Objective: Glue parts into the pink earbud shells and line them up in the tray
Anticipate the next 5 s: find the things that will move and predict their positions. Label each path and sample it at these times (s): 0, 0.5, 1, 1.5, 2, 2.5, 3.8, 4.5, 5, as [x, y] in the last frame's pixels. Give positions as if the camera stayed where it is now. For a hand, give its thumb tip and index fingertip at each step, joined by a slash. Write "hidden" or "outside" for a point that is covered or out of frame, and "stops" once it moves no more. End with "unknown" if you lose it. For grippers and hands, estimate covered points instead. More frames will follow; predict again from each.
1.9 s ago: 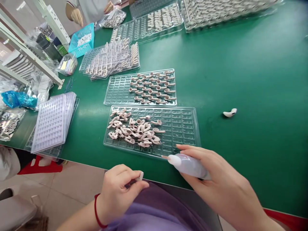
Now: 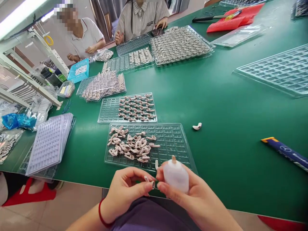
translucent glue bottle with needle tip: [176, 176] [172, 197] [177, 201] [176, 193] [183, 214] [182, 214] [183, 215] [162, 230] [161, 228]
pink earbud shell: [150, 182] [147, 197] [148, 199] [140, 187] [137, 180] [138, 180] [138, 179] [143, 198] [143, 197]
left hand: [155, 186]/[153, 183] [154, 203]/[156, 202] [155, 207]/[158, 205] [140, 192]/[144, 187] [135, 185]/[139, 181] [135, 186]/[139, 182] [135, 185]/[140, 182] [149, 206]/[153, 208] [151, 205]/[154, 208]
right hand: [156, 180]/[161, 178] [153, 196]/[158, 195] [155, 200]/[162, 197] [167, 200]/[164, 177] [180, 214]/[170, 193] [179, 215]/[168, 192] [180, 216]/[169, 196] [163, 211]/[153, 211] [161, 211]/[153, 210]

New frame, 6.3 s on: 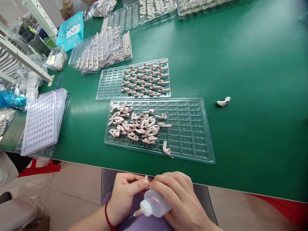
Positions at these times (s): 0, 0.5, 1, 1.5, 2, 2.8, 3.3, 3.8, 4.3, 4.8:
translucent glue bottle with needle tip: [156, 203] [179, 160] [202, 165] [199, 173] [208, 187] [175, 179] [179, 181] [191, 191] [191, 193] [190, 194]
pink earbud shell: [146, 180] [143, 179] [128, 139] [121, 96] [124, 94] stops
pink earbud shell: [166, 148] [166, 148] [181, 147] [179, 150] [175, 166] [153, 182] [157, 185] [140, 163] stops
left hand: [150, 181]/[150, 187] [147, 182]/[144, 178] [128, 138]/[131, 136] [119, 96]/[123, 96] [177, 174]/[172, 168] [149, 184]/[157, 181] [151, 185]/[160, 184] [136, 163]/[141, 161] stops
right hand: [161, 187]/[150, 187] [174, 155]/[171, 150] [178, 157]/[185, 152] [179, 162]/[188, 158] [173, 174]/[183, 173] [158, 182]/[162, 167] [161, 183]/[165, 170] [183, 189]/[181, 174] stops

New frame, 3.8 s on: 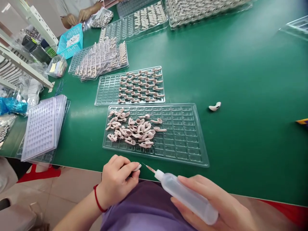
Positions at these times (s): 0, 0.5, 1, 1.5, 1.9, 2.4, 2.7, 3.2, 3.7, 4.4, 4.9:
translucent glue bottle with needle tip: [187, 196] [186, 198] [186, 198] [194, 200] [176, 215] [158, 207] [158, 207] [157, 206] [178, 179] [156, 150] [179, 145]
pink earbud shell: [138, 167] [138, 167] [138, 167] [138, 167] [148, 193] [144, 185] [145, 184] [145, 183] [139, 186] [122, 154] [111, 98]
left hand: [134, 168]/[139, 166] [135, 168]/[139, 166] [135, 169]/[139, 166] [135, 168]/[140, 166] [149, 196]/[154, 192] [148, 188]/[151, 192] [150, 185]/[151, 191] [150, 185]/[151, 191] [144, 190]/[143, 189] [125, 153]/[126, 152] [109, 98]/[115, 98]
right hand: [180, 194]/[176, 179] [179, 195]/[174, 178] [180, 195]/[174, 178] [185, 199]/[182, 181] [166, 201]/[164, 195] [164, 192]/[153, 193] [162, 192]/[152, 191] [161, 192]/[152, 191] [164, 172]/[163, 167] [152, 148]/[150, 145] [159, 145]/[165, 141]

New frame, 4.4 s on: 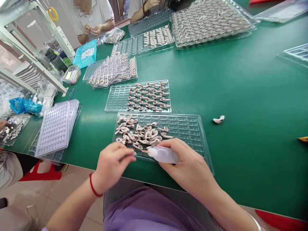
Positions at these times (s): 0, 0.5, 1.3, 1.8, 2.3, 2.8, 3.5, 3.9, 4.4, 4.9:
translucent glue bottle with needle tip: [165, 155] [187, 151] [181, 166] [181, 181] [176, 185] [180, 188] [183, 189] [186, 193] [185, 198] [184, 198]
pink earbud shell: [133, 153] [122, 104] [125, 106] stops
pink earbud shell: hidden [169, 146] [162, 169] [150, 180] [155, 189] [156, 190] [158, 191] [141, 168] stops
left hand: [135, 155]/[135, 154] [120, 104]/[125, 104] [168, 177]/[165, 171] [156, 184]/[155, 184] [164, 195]/[164, 192] [163, 196]/[164, 191] [164, 197]/[164, 191] [139, 170]/[141, 166] stops
right hand: [160, 152]/[158, 149] [167, 150]/[173, 146] [169, 170]/[162, 161] [164, 182]/[168, 170] [161, 189]/[164, 178] [162, 190]/[166, 180] [165, 193]/[167, 180] [182, 194]/[179, 181] [182, 197]/[172, 181] [182, 197]/[172, 182]

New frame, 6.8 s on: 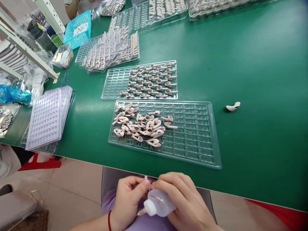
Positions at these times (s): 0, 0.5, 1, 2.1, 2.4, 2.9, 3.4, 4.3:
translucent glue bottle with needle tip: [159, 203] [160, 203] [178, 183] [202, 149] [205, 151] [204, 149] [182, 178] [171, 180]
pink earbud shell: [146, 180] [147, 178] [144, 186] [116, 80] [121, 85] [126, 84] stops
pink earbud shell: hidden hidden hidden [177, 137] [177, 138] [173, 155] [143, 170] [152, 177]
left hand: [150, 179]/[153, 189] [150, 179]/[155, 189] [151, 191]/[148, 189] [115, 79]/[121, 80] [118, 86]/[123, 88] [182, 166]/[181, 148] [156, 185]/[146, 176] [147, 177]/[152, 176]
right hand: [165, 187]/[154, 188] [166, 187]/[155, 187] [166, 172]/[165, 167] [180, 142]/[187, 139] [179, 144]/[189, 140] [178, 152]/[171, 145] [171, 185]/[169, 161] [158, 181]/[163, 163]

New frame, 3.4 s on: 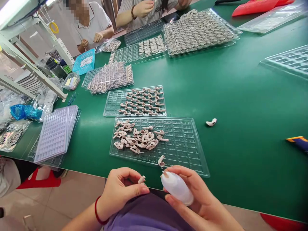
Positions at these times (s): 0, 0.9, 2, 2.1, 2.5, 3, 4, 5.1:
translucent glue bottle with needle tip: [177, 187] [167, 189] [182, 201] [182, 202] [181, 202] [181, 202] [181, 202] [234, 182]
pink earbud shell: [142, 180] [150, 187] [138, 174] stops
left hand: [153, 193]/[146, 186] [146, 186]/[150, 185] [137, 173]/[139, 172] [137, 174]/[139, 173] [137, 173]/[140, 172] [137, 173]/[140, 172] [137, 173]/[140, 172] [135, 172]/[138, 170]
right hand: [167, 194]/[165, 172] [156, 190]/[159, 173] [177, 202]/[170, 182] [178, 202]/[170, 182] [177, 202]/[169, 182] [177, 201]/[168, 181] [178, 202]/[169, 181] [211, 182]/[218, 168]

